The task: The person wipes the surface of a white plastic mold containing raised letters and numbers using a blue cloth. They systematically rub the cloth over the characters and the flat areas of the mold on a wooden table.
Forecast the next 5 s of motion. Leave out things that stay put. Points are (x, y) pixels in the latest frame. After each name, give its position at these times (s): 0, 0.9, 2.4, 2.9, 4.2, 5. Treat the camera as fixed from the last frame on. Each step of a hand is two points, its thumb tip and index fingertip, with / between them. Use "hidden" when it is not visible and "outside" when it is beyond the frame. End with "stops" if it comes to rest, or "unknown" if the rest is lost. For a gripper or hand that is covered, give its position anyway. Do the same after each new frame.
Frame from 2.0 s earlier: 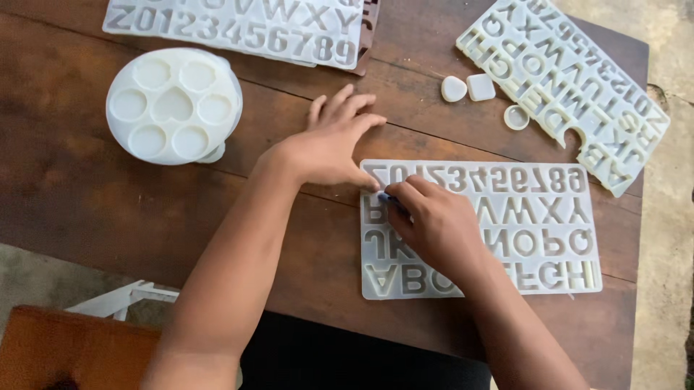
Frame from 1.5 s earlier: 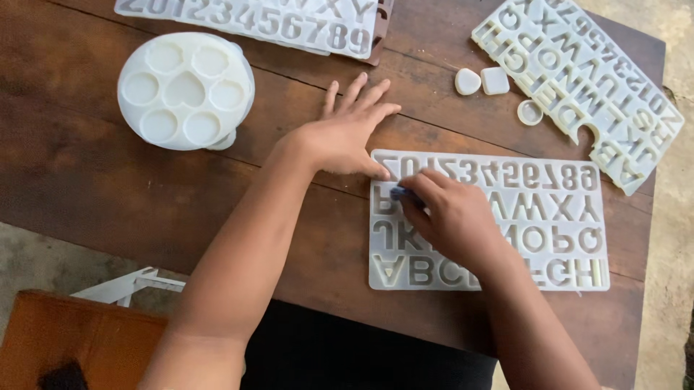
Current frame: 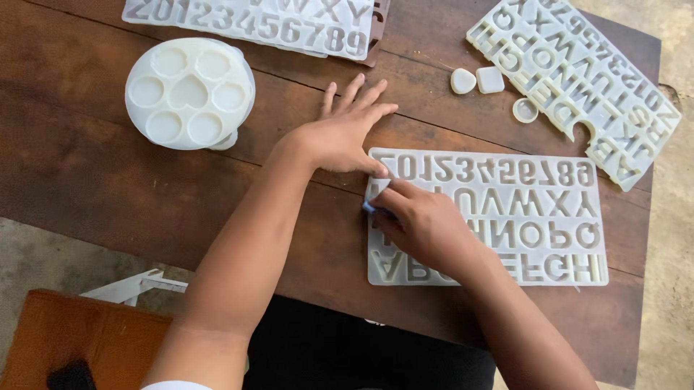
small blue cloth: (373, 208) (404, 214) (392, 225) (395, 223) (408, 227) (419, 248)
left hand: (387, 183)/(389, 112) (392, 176)/(397, 110) (390, 201)/(397, 107) (390, 202)/(398, 106) (407, 206)/(406, 111) (410, 205)/(414, 119)
right hand: (379, 217)/(383, 209) (398, 222)/(403, 211) (395, 233)/(407, 228) (395, 229)/(403, 221) (402, 229)/(415, 226) (412, 252)/(417, 246)

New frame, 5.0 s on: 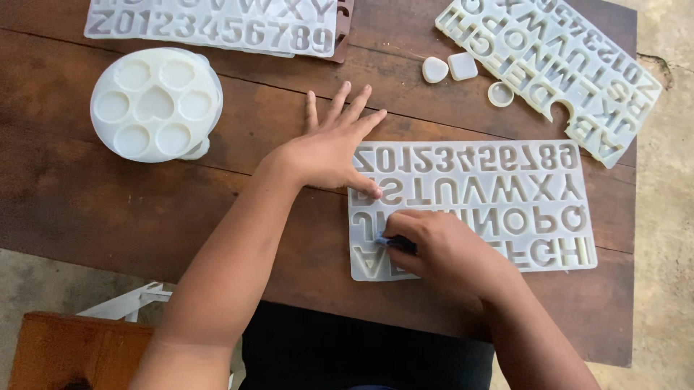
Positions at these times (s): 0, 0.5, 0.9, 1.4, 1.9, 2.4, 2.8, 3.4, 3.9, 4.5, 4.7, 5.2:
small blue cloth: (397, 243) (401, 236) (403, 219) (408, 216) (400, 232) (443, 240) (456, 234) (413, 235) (414, 225) (417, 218) (432, 216) (434, 218)
left hand: (384, 201)/(383, 113) (385, 199)/(382, 115) (396, 205)/(397, 121) (395, 203)/(397, 122) (393, 201)/(394, 122) (394, 204)/(396, 121) (416, 200)/(428, 155) (417, 198)/(423, 144) stops
right hand: (390, 248)/(394, 242) (399, 241)/(397, 232) (404, 226)/(405, 219) (407, 224)/(413, 217) (394, 239)/(395, 229) (437, 251)/(434, 242) (448, 239)/(447, 223) (424, 249)/(417, 243) (422, 237)/(423, 233) (420, 224)/(426, 223) (438, 219)/(446, 218) (439, 221)/(446, 218)

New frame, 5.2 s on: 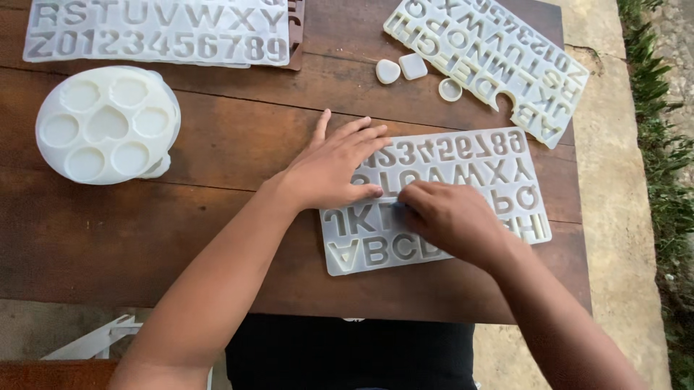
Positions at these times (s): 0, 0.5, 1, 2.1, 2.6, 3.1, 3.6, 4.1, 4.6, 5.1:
small blue cloth: (400, 209) (432, 206) (410, 227) hidden (428, 217) (435, 204) (440, 205) (417, 239) (478, 220) (452, 227)
white rectangular mold with mirrored letters and numbers: (433, 198) (433, 198) (433, 198) (433, 198) (433, 198) (433, 198) (433, 198) (417, 209) (432, 214) (413, 217)
left hand: (385, 192)/(384, 144) (404, 201)/(413, 174) (399, 202)/(405, 175) (401, 204)/(406, 173) (401, 202)/(406, 171) (402, 204)/(407, 173) (401, 203)/(406, 174) (387, 206)/(401, 184) (415, 220)/(417, 188) (420, 231)/(416, 184)
right hand: (405, 211)/(410, 208) (424, 215)/(427, 198) (421, 232)/(420, 230) (418, 228)/(418, 226) (427, 227)/(434, 213) (432, 214)/(441, 201) (435, 215)/(444, 202) (414, 249)/(414, 239) (472, 222)/(479, 209) (446, 234)/(447, 216)

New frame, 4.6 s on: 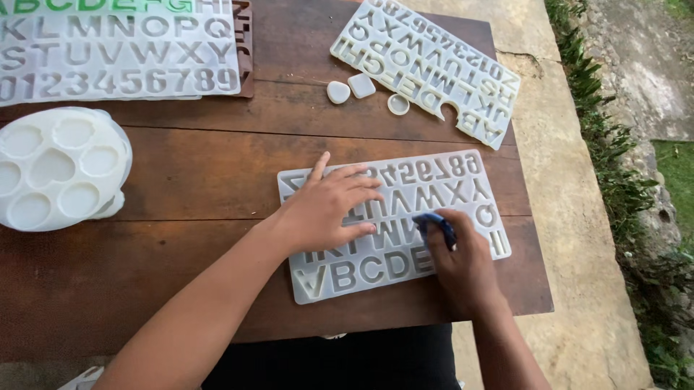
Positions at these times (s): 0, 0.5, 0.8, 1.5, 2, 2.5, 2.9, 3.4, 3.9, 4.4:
small blue cloth: (436, 223) (413, 233) (408, 231) (395, 229) (419, 221) (411, 239) (413, 243) (452, 234) (420, 228) (465, 229)
white rectangular mold with mirrored letters and numbers: (394, 222) (377, 228) (382, 227) (382, 227) (382, 227) (382, 227) (382, 227) (390, 228) (399, 230) (399, 230)
left hand: (376, 230)/(376, 200) (383, 240)/(375, 196) (379, 227)/(379, 189) (375, 224)/(378, 190) (379, 225)/(378, 190) (385, 223)/(377, 194) (389, 223)/(378, 194) (415, 260)/(419, 230) (413, 260)/(413, 229) (415, 264)/(412, 231)
right hand: (431, 226)/(436, 213) (408, 240)/(408, 223) (402, 235)/(400, 220) (394, 237)/(396, 225) (417, 230)/(419, 216) (411, 248)/(414, 238) (413, 256)/(412, 243) (448, 241)/(449, 227) (422, 232)/(422, 232) (462, 237)/(468, 225)

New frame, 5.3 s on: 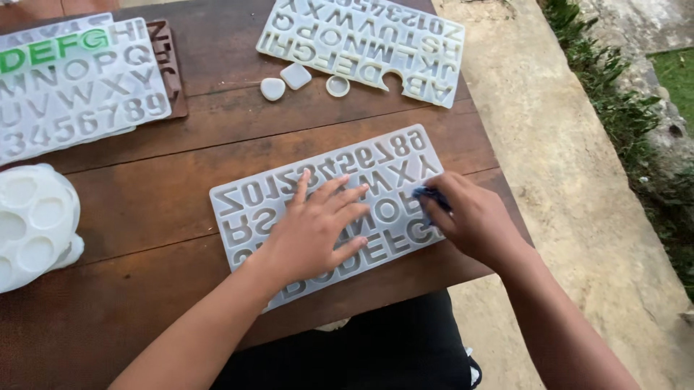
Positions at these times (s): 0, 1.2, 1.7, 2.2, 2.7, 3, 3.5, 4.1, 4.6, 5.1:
small blue cloth: (430, 196) (422, 195) (427, 202) (415, 224) (445, 183) (422, 193) (445, 205) (466, 200) (447, 212) (429, 210)
white rectangular mold with mirrored letters and numbers: (340, 214) (340, 214) (340, 214) (340, 214) (340, 214) (340, 214) (340, 214) (340, 214) (306, 212) (305, 212)
left hand: (364, 241)/(368, 206) (361, 241)/(378, 217) (360, 239)/(377, 217) (360, 241)/(375, 218) (358, 243)/(374, 221) (359, 243)/(375, 221) (358, 241)/(374, 220) (358, 240)/(372, 219) (369, 246)/(358, 212) (380, 262)/(388, 225)
right hand: (425, 203)/(425, 186) (421, 203)/(420, 193) (425, 210)/(431, 203) (411, 230)/(412, 213) (443, 190)/(440, 176) (428, 197)/(429, 193) (453, 212)/(452, 206) (457, 208)/(460, 195) (436, 219)/(437, 202) (434, 218)/(434, 207)

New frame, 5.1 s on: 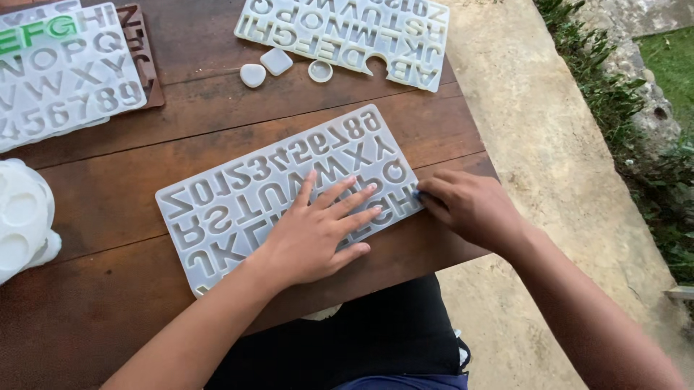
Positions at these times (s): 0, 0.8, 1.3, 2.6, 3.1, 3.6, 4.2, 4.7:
small blue cloth: (419, 195) (408, 199) (398, 203) (374, 203) (379, 219) (386, 207) (395, 207) (344, 222)
left hand: (370, 248)/(377, 211) (369, 248)/(378, 211) (368, 249)/(376, 212) (359, 241)/(351, 203) (357, 242)/(350, 204) (358, 240)/(351, 203) (357, 241)/(351, 202) (332, 216)/(328, 178)
right hand: (423, 203)/(423, 192) (412, 205)/(411, 195) (404, 215)/(404, 205) (378, 210)/(388, 208) (394, 235)/(389, 235) (397, 215)/(391, 205) (397, 214)/(394, 203) (353, 230)/(351, 220)

